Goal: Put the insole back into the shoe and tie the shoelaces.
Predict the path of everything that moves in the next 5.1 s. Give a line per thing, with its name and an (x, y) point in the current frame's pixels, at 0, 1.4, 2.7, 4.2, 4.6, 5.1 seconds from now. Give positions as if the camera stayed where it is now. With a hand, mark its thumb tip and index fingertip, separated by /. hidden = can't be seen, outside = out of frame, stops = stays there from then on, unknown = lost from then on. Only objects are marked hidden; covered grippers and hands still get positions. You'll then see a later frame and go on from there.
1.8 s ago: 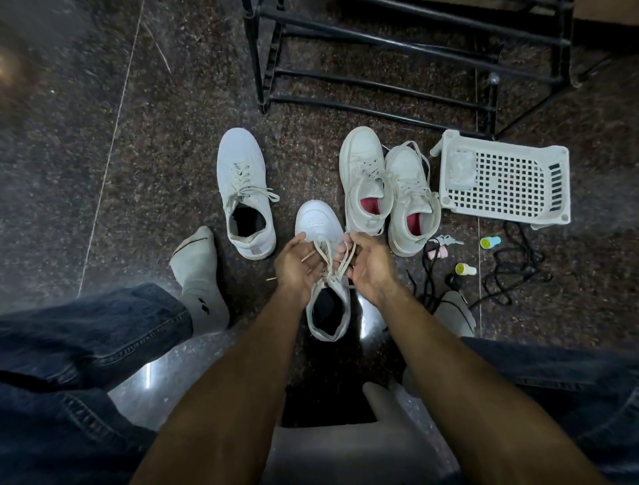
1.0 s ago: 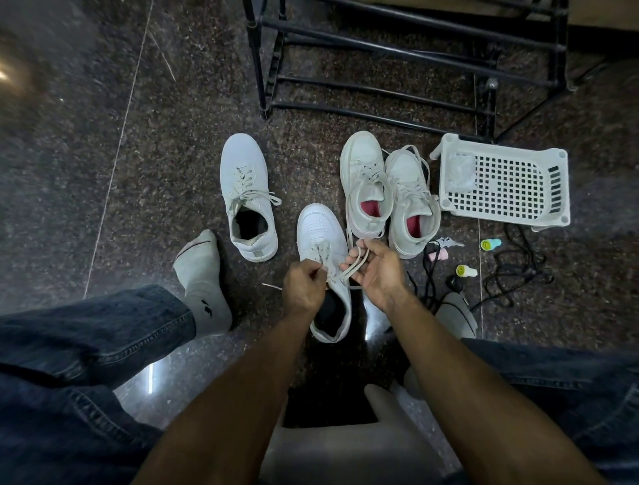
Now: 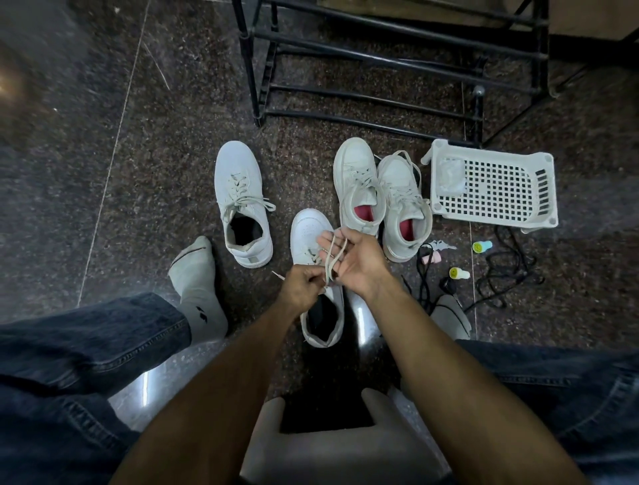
left hand: (319, 281)/(334, 281) (322, 268)/(320, 280) (318, 285)/(321, 284) (330, 282)/(313, 282) (326, 294)/(317, 299) (300, 284)/(300, 296)
right hand: (339, 232)/(332, 234) (322, 283)/(324, 301) (322, 284)/(320, 281) (334, 292)/(326, 288) (332, 294)/(325, 291) (359, 285)/(350, 283)

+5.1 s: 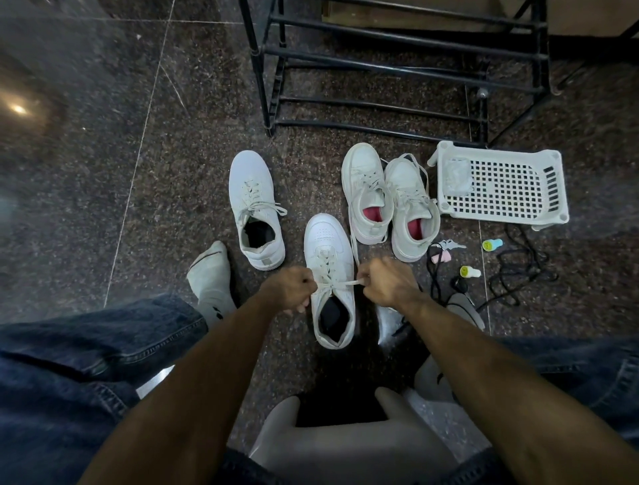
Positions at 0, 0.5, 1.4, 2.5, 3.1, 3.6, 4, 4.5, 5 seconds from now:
white sneaker with black insole: (329, 281) (329, 281) (307, 189) (317, 197) stops
cream sneaker with red insole: (366, 193) (366, 193) (366, 193) (357, 298) (356, 298) (351, 293) (356, 299) stops
left hand: (311, 283)/(312, 294) (314, 287)/(310, 296) (267, 254)/(271, 238) (349, 316)/(346, 309) (334, 287)/(334, 295) (311, 278)/(304, 274) (354, 242)/(349, 256) (411, 222)/(398, 253) (428, 235)/(419, 266)
right hand: (369, 283)/(360, 282) (372, 289)/(364, 283) (318, 236)/(308, 226) (374, 314)/(369, 313) (372, 310)/(379, 309) (408, 301)/(406, 308) (391, 269)/(407, 288) (390, 221)/(381, 258) (404, 220)/(400, 230)

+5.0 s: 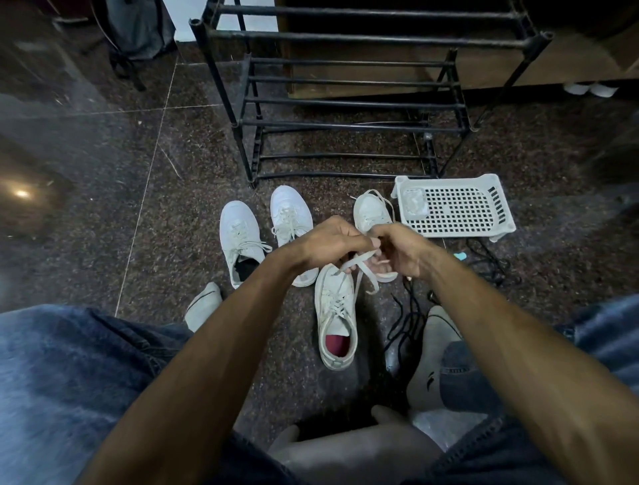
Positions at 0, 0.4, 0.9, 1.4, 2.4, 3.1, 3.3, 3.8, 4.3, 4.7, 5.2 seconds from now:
left hand: (377, 243)/(372, 267) (346, 196)/(354, 207) (349, 263)/(358, 249) (277, 268)/(272, 274) (316, 317)/(311, 318) (317, 271)/(323, 267) (319, 291)/(314, 280) (358, 317)/(357, 311) (335, 298)/(341, 305) (340, 303)/(346, 304) (333, 302)/(336, 302)
right hand: (363, 238)/(360, 246) (352, 248)/(344, 252) (351, 234)/(349, 253) (395, 252)/(402, 260) (358, 314)/(362, 318) (357, 269)/(357, 276) (369, 266)/(367, 272) (367, 267)/(366, 271) (347, 308)/(340, 301) (367, 329)/(344, 317) (335, 320)/(337, 323)

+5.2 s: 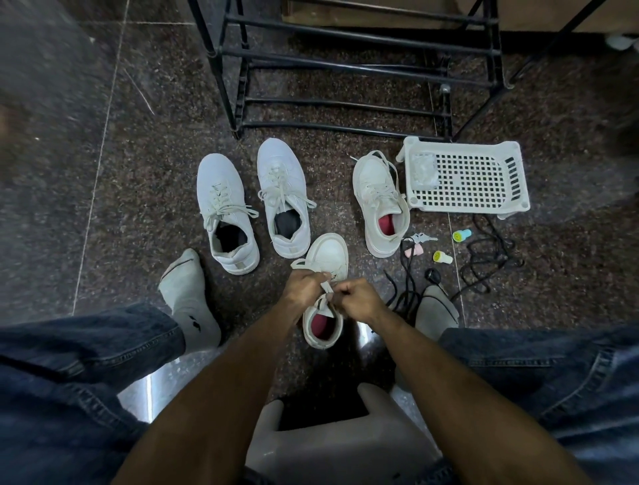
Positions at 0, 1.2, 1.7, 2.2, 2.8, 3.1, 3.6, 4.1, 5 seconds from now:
cream sneaker with red insole: (324, 291) (325, 292) (327, 293) (326, 294) (326, 293) (326, 293) (342, 233) (332, 208) (332, 208)
cream sneaker with red insole: (380, 205) (380, 205) (380, 205) (380, 205) (380, 205) (380, 205) (380, 205) (381, 201) (340, 306)
left hand: (326, 280)/(330, 281) (320, 289)/(319, 286) (326, 295)/(325, 286) (323, 296)/(318, 304) (305, 295)/(304, 298) (299, 284)/(303, 274) (288, 256)/(291, 224) (292, 260)/(291, 225) (310, 316)/(309, 321)
right hand: (327, 300)/(330, 306) (330, 300)/(328, 299) (333, 296)/(330, 296) (338, 294)/(331, 301) (351, 306)/(352, 300) (332, 316)/(346, 310) (360, 239)/(365, 240) (373, 250)/(374, 215) (314, 348)/(313, 348)

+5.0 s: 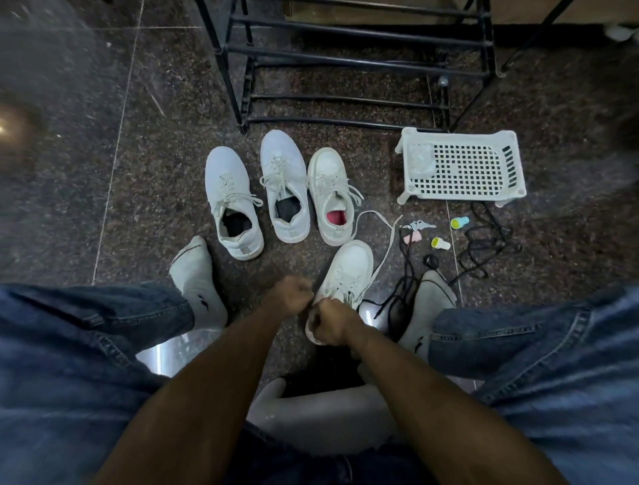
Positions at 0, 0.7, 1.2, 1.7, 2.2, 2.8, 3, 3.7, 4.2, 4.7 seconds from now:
cream sneaker with red insole: (340, 289) (332, 312) (313, 300) (311, 301) (313, 304) (312, 311) (316, 313) (317, 310) (316, 308) (315, 303)
left hand: (311, 295)/(310, 301) (328, 321)/(314, 307) (313, 317)/(301, 321) (272, 316)/(270, 313) (290, 292)/(290, 303) (343, 254)/(337, 274) (354, 251)/(342, 278) (309, 175)/(318, 177) (334, 266)/(341, 252) (229, 275)/(226, 258)
right hand: (315, 325)/(314, 326) (342, 331)/(352, 318) (326, 306)/(329, 291) (363, 302)/(372, 301) (354, 294)/(358, 298) (333, 251)/(329, 276) (328, 274)/(327, 294) (329, 241)/(329, 255) (331, 238)/(336, 259) (396, 256)/(405, 258)

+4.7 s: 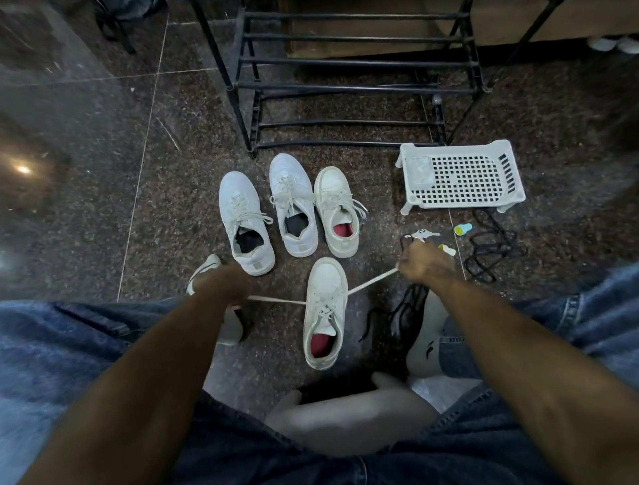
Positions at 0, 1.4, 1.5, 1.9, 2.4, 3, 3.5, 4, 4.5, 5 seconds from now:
left hand: (243, 289)/(240, 273) (311, 270)/(319, 267) (319, 282)/(322, 275) (317, 298)/(321, 286) (334, 296)/(339, 306) (326, 291)/(332, 297) (322, 304)/(315, 312) (320, 319)/(320, 318) (318, 313)/(319, 309) (315, 316)/(322, 316)
right hand: (400, 263)/(409, 264) (342, 272)/(341, 279) (340, 271)/(338, 279) (368, 280)/(366, 285) (343, 276)/(336, 265) (344, 319)/(328, 315) (329, 313)/(326, 315) (329, 311)/(330, 310) (325, 316)/(323, 316) (332, 310)/(327, 307)

